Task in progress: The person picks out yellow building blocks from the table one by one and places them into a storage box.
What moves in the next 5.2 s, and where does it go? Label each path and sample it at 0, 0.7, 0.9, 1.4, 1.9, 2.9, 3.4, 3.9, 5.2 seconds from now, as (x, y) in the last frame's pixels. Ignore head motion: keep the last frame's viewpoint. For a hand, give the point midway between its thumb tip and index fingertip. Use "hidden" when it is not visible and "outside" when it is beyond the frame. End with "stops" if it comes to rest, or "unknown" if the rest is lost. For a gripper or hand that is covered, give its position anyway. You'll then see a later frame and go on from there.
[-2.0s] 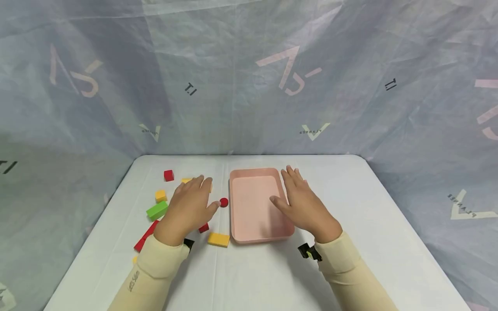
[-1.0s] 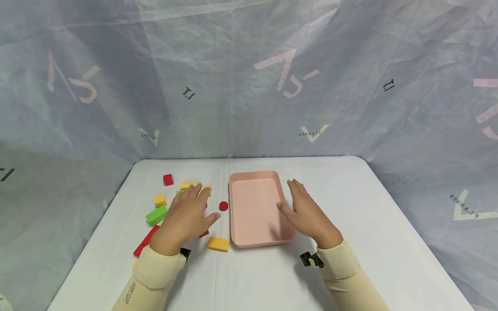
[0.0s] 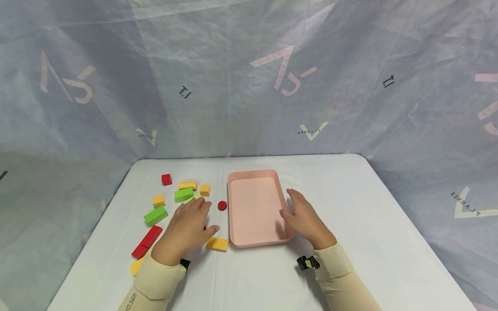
yellow rectangular block: (217, 244) (217, 244) (217, 244) (217, 244) (220, 245) (221, 240) (219, 235) (226, 227) (245, 225)
left hand: (214, 216) (217, 231) (218, 234) (221, 239) (223, 245) (223, 243) (220, 237) (227, 229) (246, 230)

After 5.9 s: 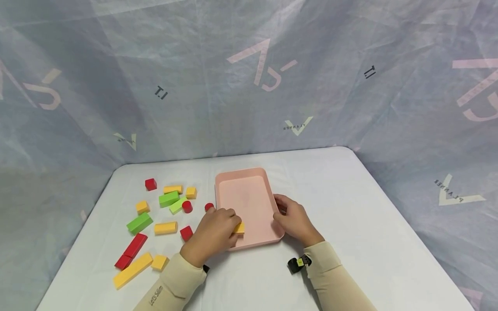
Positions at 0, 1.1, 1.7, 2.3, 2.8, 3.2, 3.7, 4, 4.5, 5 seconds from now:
left hand: (238, 233) (236, 237) (237, 238) (238, 229) (224, 217) (205, 212) (189, 215) (183, 214) (174, 221) (171, 226)

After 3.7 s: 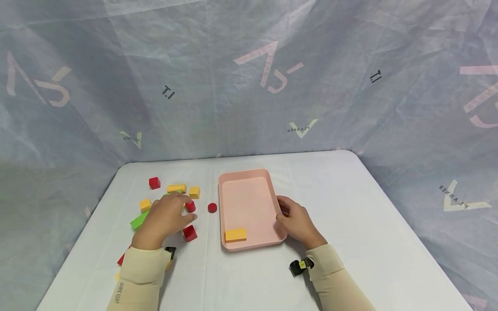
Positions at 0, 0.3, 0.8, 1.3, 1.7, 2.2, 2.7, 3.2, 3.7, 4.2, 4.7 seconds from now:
yellow cylinder block: (170, 227) (170, 227) (170, 227) (170, 227) (172, 226) (172, 226) (172, 226) (173, 222) (179, 215) (187, 205) (196, 200)
left hand: (193, 214) (187, 214) (177, 220) (174, 225) (173, 227) (172, 230) (171, 231) (173, 227) (180, 219) (189, 210) (196, 205)

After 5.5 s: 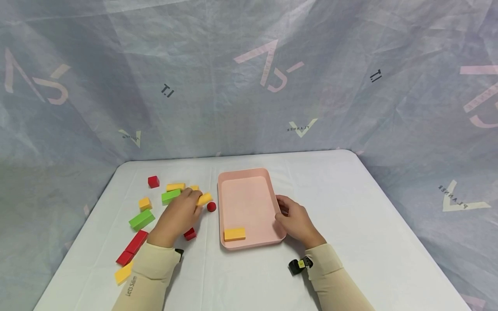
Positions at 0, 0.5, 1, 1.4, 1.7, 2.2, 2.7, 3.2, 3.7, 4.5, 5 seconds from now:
yellow cylinder block: (202, 200) (211, 202) (220, 204) (224, 206) (229, 208) (235, 210) (236, 214) (237, 218) stops
left hand: (202, 203) (211, 205) (219, 205) (223, 208) (227, 210) (233, 213) (235, 215) (235, 219) stops

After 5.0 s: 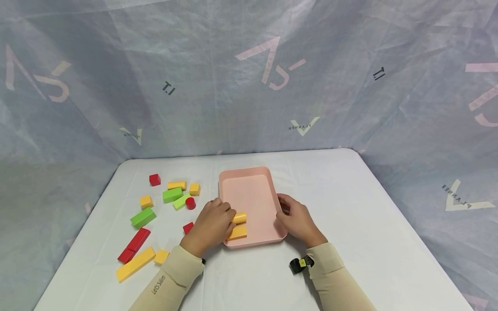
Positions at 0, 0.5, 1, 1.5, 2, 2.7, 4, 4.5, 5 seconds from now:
left hand: (234, 221) (234, 221) (235, 221) (233, 214) (229, 208) (224, 200) (208, 187) (200, 187) (198, 190)

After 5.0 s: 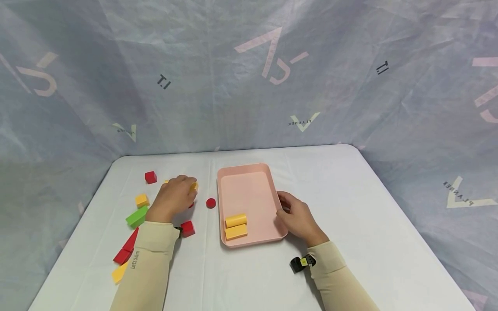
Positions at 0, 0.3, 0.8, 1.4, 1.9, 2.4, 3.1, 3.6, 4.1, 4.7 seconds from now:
small yellow cube block: (195, 187) (195, 187) (195, 189) (193, 188) (196, 188) (197, 186) (205, 184) (213, 184) (223, 185) (233, 190)
left hand: (195, 188) (196, 189) (198, 192) (199, 192) (199, 190) (199, 188) (206, 185) (214, 183) (224, 184) (233, 190)

